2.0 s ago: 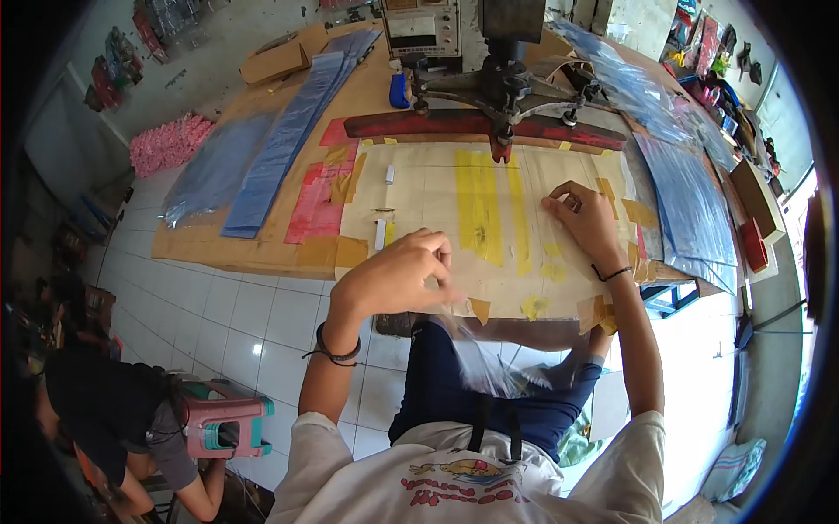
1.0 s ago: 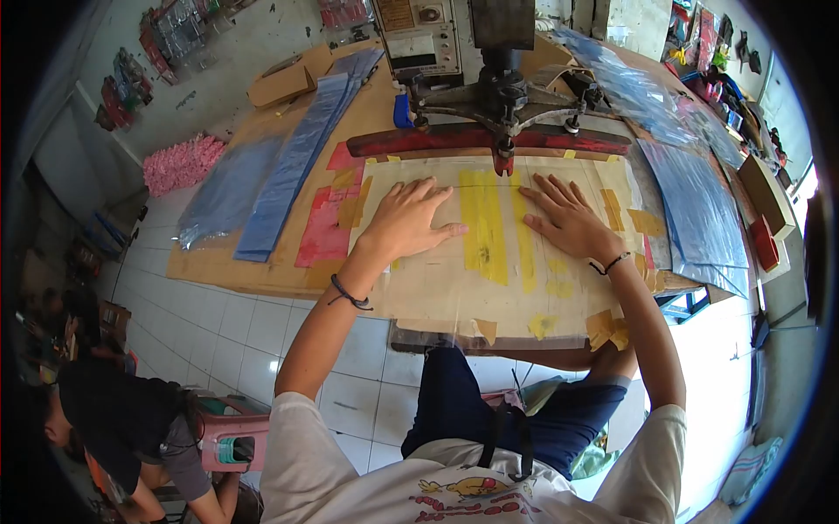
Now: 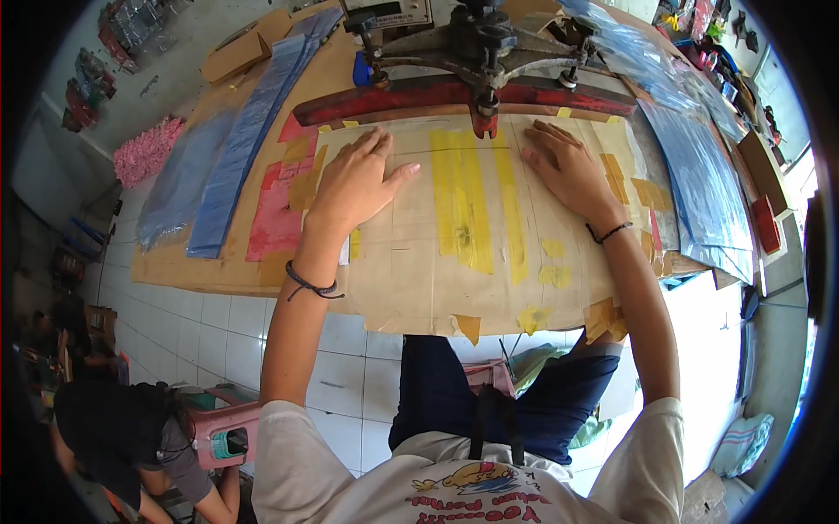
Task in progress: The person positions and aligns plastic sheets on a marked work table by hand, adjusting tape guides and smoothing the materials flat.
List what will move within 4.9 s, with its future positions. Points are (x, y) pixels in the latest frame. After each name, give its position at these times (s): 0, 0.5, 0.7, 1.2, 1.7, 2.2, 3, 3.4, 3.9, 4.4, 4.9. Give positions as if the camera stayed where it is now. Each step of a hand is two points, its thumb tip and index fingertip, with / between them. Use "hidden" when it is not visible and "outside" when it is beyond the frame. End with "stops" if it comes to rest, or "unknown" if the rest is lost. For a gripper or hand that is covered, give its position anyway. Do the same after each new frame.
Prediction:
left hand: (411, 169)/(381, 132) (408, 167)/(381, 132) (408, 166)/(380, 131) (417, 177)/(381, 130) (416, 170)/(381, 127) (415, 170)/(381, 126) (365, 159)/(363, 143) (369, 174)/(361, 151) (363, 168)/(351, 161) (357, 179)/(349, 171) (348, 300)/(329, 267)
right hand: (529, 152)/(531, 132) (553, 153)/(554, 143) (540, 166)/(541, 150) (528, 158)/(533, 130) (524, 156)/(526, 128) (527, 154)/(529, 128) (532, 155)/(529, 136) (533, 161)/(532, 141) (541, 153)/(558, 167) (546, 193)/(553, 192) (634, 271)/(626, 248)

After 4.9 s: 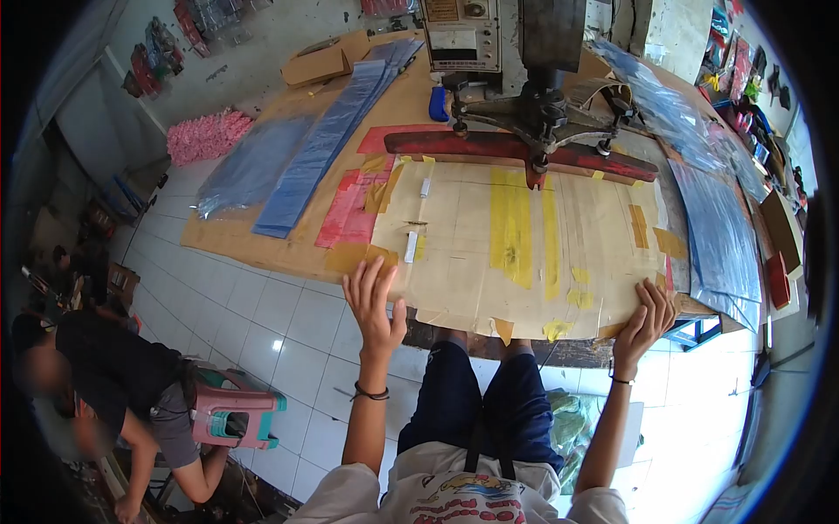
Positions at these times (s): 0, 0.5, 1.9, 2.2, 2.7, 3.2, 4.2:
right hand: (645, 305)/(640, 287) (641, 313)/(637, 293) (638, 314)/(635, 296) (637, 314)/(635, 296) (636, 316)/(635, 297) (635, 317)/(634, 298) (620, 294)/(627, 270)

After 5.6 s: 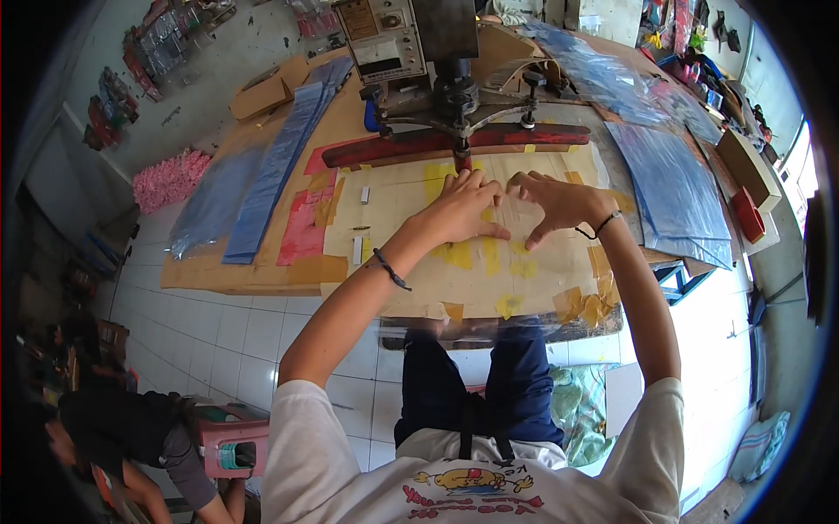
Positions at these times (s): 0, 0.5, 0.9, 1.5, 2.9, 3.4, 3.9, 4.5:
clear plastic sheet: (482, 255) (478, 268) (467, 273) (476, 272) (460, 227) stops
left hand: (504, 241)/(495, 199) (471, 224)/(476, 213) (455, 237)/(452, 203) (436, 248)/(421, 211) (413, 181)/(394, 161) (411, 183)/(391, 161) (406, 234)/(385, 196) (408, 234)/(385, 194)
right hand: (527, 249)/(514, 198) (526, 243)/(512, 214) (486, 250)/(491, 212) (530, 254)/(540, 215) (489, 176)/(496, 157) (494, 177)/(499, 160) (528, 226)/(523, 198) (530, 224)/(524, 197)

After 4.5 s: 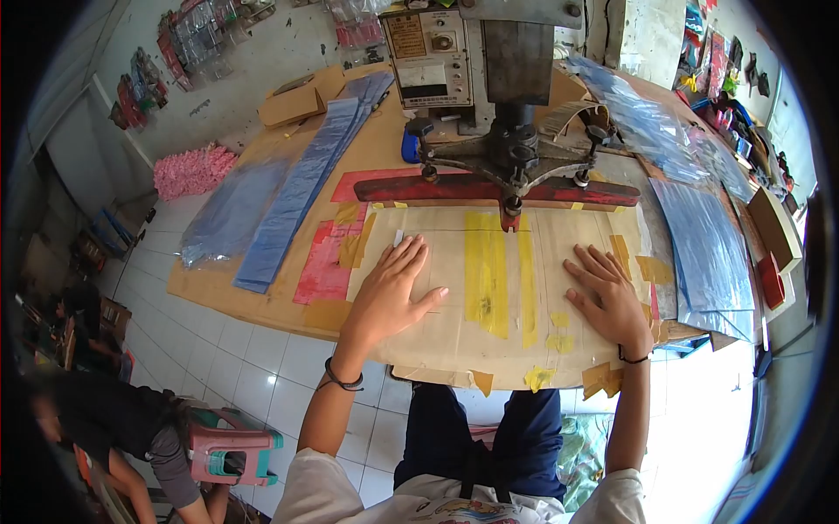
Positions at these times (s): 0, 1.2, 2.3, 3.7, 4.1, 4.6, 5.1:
left hand: (442, 291)/(422, 242) (443, 292)/(428, 249) (440, 290)/(427, 247) (430, 288)/(426, 259) (393, 342)/(379, 311) (385, 349)/(378, 317) (387, 352)/(385, 322)

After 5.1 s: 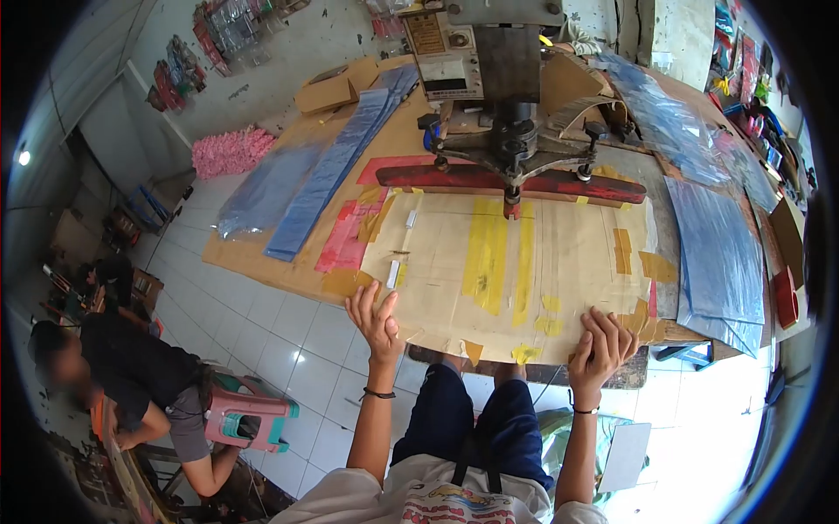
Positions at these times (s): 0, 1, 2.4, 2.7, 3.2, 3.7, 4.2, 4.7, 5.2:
clear plastic sheet: (493, 275) (493, 275) (493, 275) (493, 275) (493, 275) (492, 284) (497, 306) (504, 323) (502, 313)
right hand: (588, 331)/(585, 319) (586, 338)/(582, 328) (585, 340)/(582, 332) (587, 339)/(584, 331) (583, 311)/(580, 305) (506, 315)/(509, 279) (560, 264)/(564, 236) (565, 266)/(572, 260) (591, 242)/(586, 248)

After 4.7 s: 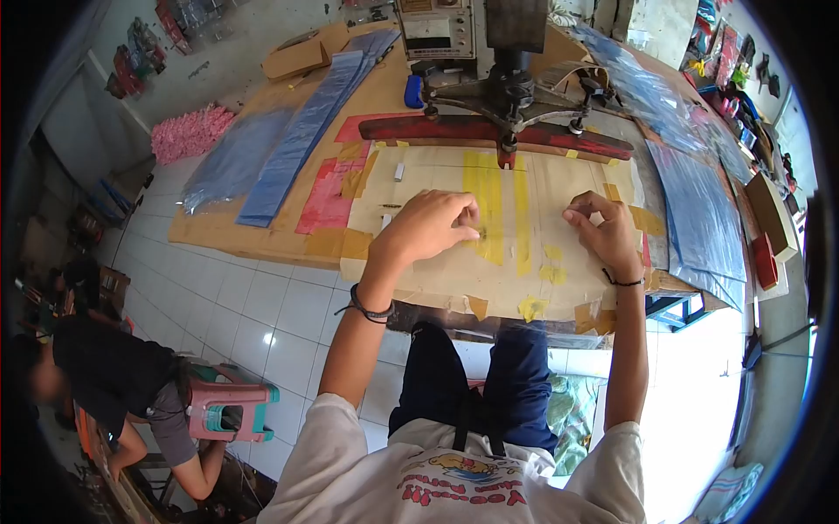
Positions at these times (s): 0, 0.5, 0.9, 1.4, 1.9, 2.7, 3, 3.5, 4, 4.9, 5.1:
clear plastic sheet: (505, 275) (508, 263) (506, 264) (510, 264) (510, 286) (235, 162) (240, 157) (239, 157) (237, 159) (238, 154) (241, 153)
left hand: (474, 235)/(470, 215) (438, 212)/(423, 237) (424, 196)/(410, 230) (424, 188)/(422, 217) (530, 268)/(520, 264) (204, 186)/(205, 190) (202, 193)/(203, 198) (200, 185)/(196, 184) (206, 181)/(181, 189) (200, 185)/(183, 189) (201, 185)/(187, 190)
right hand: (566, 214)/(572, 209) (591, 191)/(584, 197) (596, 191)/(588, 205) (605, 185)/(598, 211) (575, 214)/(579, 230) (598, 194)/(598, 205) (674, 223)/(690, 205) (680, 215)/(683, 215) (650, 177)/(654, 165) (694, 251)/(694, 253) (717, 213)/(717, 217)

